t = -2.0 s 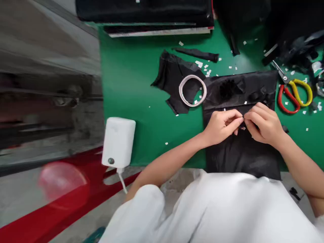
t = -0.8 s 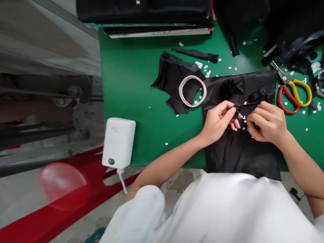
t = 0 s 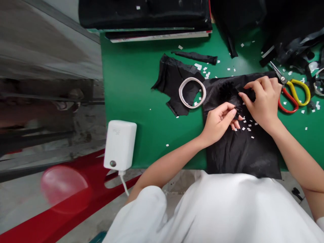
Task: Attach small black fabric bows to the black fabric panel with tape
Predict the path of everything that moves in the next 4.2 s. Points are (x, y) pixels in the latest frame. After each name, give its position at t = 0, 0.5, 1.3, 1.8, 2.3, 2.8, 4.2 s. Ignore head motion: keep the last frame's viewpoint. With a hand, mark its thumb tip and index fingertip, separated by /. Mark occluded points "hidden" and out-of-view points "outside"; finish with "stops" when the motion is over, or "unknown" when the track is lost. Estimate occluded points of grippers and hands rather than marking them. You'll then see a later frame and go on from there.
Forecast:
small black fabric loop: (249, 95) (245, 95) (241, 113) (242, 115) (242, 115) (240, 117) (241, 111)
left hand: (242, 109)/(236, 115) (243, 110)/(237, 114) (240, 114)/(241, 117) (240, 115)/(241, 118) (240, 117)/(242, 119) (242, 123)/(241, 116) (230, 118)/(237, 109)
right hand: (240, 92)/(245, 89) (250, 93)/(248, 97) (245, 118)/(238, 118) (246, 115)/(244, 119) (246, 114)/(245, 119) (245, 114)/(243, 116) (245, 116)/(247, 121)

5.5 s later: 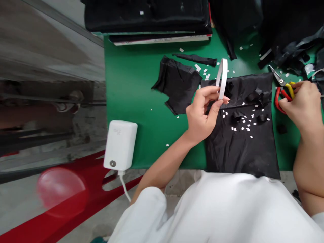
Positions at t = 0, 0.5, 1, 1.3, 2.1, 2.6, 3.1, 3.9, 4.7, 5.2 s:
white tape roll: (222, 80) (219, 81) (223, 86) (225, 87) (225, 89) (225, 87) (191, 84) (190, 92) stops
red and yellow scissors: (286, 90) (307, 75) (260, 106) (257, 108) (256, 108) (257, 108) (281, 86) (282, 91) stops
left hand: (222, 101)/(222, 88) (222, 102)/(223, 90) (227, 108)/(227, 101) (227, 111)/(231, 104) (229, 112)/(235, 108) (226, 113)/(235, 113) (204, 95)/(205, 80) (231, 111)/(234, 114) (235, 114)/(239, 116) (237, 118)/(234, 113)
right hand: (281, 100)/(291, 87) (289, 88)/(310, 76) (251, 115)/(262, 99) (252, 112)/(261, 100) (254, 110)/(261, 105) (252, 114)/(261, 108) (276, 94)/(285, 85) (273, 96)/(275, 102) (243, 115)/(242, 118) (242, 117)/(241, 119)

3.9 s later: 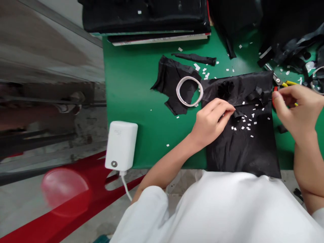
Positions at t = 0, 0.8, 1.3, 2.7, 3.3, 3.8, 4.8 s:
small black fabric bow: (237, 116) (239, 115) (238, 114) (238, 118) (240, 119) (240, 123) (239, 123)
left hand: (231, 110)/(234, 113) (235, 114)/(239, 115) (237, 118)/(234, 112) (234, 117)/(233, 117) (239, 118)/(238, 116) (239, 121)/(239, 125) (240, 119)/(240, 121)
right hand: (274, 94)/(275, 101) (244, 115)/(243, 117) (242, 116)/(241, 119) (238, 120)/(239, 122) (243, 118)/(240, 124) (244, 120)/(241, 126) (243, 119)/(240, 123)

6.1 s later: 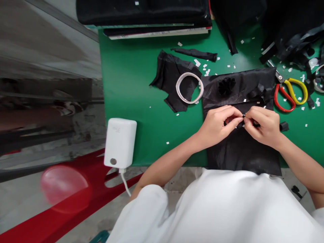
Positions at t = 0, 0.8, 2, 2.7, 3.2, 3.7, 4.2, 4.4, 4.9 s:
small black fabric bow: (242, 122) (241, 118) (241, 121) (241, 122) (241, 122) (241, 122) (240, 118) stops
left hand: (242, 119)/(241, 122) (242, 115)/(238, 118) (244, 121)/(239, 125) (247, 122)/(239, 126) (249, 124)/(240, 127) (244, 122)/(241, 126) (248, 115)/(239, 119) (247, 112)/(239, 116) (248, 116)/(238, 117)
right hand: (247, 118)/(248, 126) (246, 114)/(248, 123) (243, 119)/(244, 126) (243, 119)/(245, 127) (243, 120)/(246, 127) (244, 120)/(247, 127) (247, 118)/(250, 125) (248, 119)/(245, 122) (264, 94)/(267, 89)

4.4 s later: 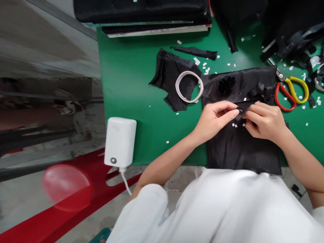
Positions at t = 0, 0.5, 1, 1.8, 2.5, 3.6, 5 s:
small black fabric loop: (269, 89) (268, 88) (274, 89) (235, 69) stops
small black fabric loop: (254, 92) (254, 92) (254, 92) (254, 92) (250, 105) (245, 108) (242, 110)
left hand: (247, 111)/(239, 115) (248, 115)/(238, 116) (248, 116)/(236, 116) (246, 114)/(235, 113) (245, 115)/(239, 116) (244, 115)/(239, 115) (235, 113)/(240, 113)
right hand: (248, 118)/(245, 121) (265, 92)/(267, 88) (271, 89)/(275, 90) (259, 98)/(256, 89) (254, 105)/(250, 104) (247, 108)/(249, 112) (243, 111)/(245, 112)

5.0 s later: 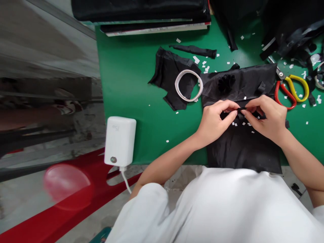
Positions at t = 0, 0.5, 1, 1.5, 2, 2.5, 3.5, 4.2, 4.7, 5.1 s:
white tape roll: (189, 86) (189, 86) (189, 86) (189, 86) (189, 86) (189, 86) (188, 83) (202, 62) (215, 69) (224, 75)
red and yellow scissors: (286, 84) (286, 84) (286, 84) (286, 84) (286, 84) (286, 84) (285, 82) (301, 71) (258, 100) (255, 101)
left hand: (235, 112)/(240, 111) (236, 113)/(242, 111) (241, 111)/(242, 109) (240, 116)/(241, 115) (239, 116)/(239, 111) (236, 115)/(238, 112) (204, 91)/(202, 86) (212, 85)/(209, 75) (221, 94)/(221, 89) (226, 99)/(232, 96)
right hand: (243, 109)/(245, 110) (245, 111)/(244, 116) (247, 110)/(245, 118) (243, 115)/(245, 117) (254, 105)/(250, 110) (276, 89)/(267, 94) (281, 95)/(288, 79) (287, 85)/(299, 77) (253, 109)/(258, 95) (248, 109)/(254, 94)

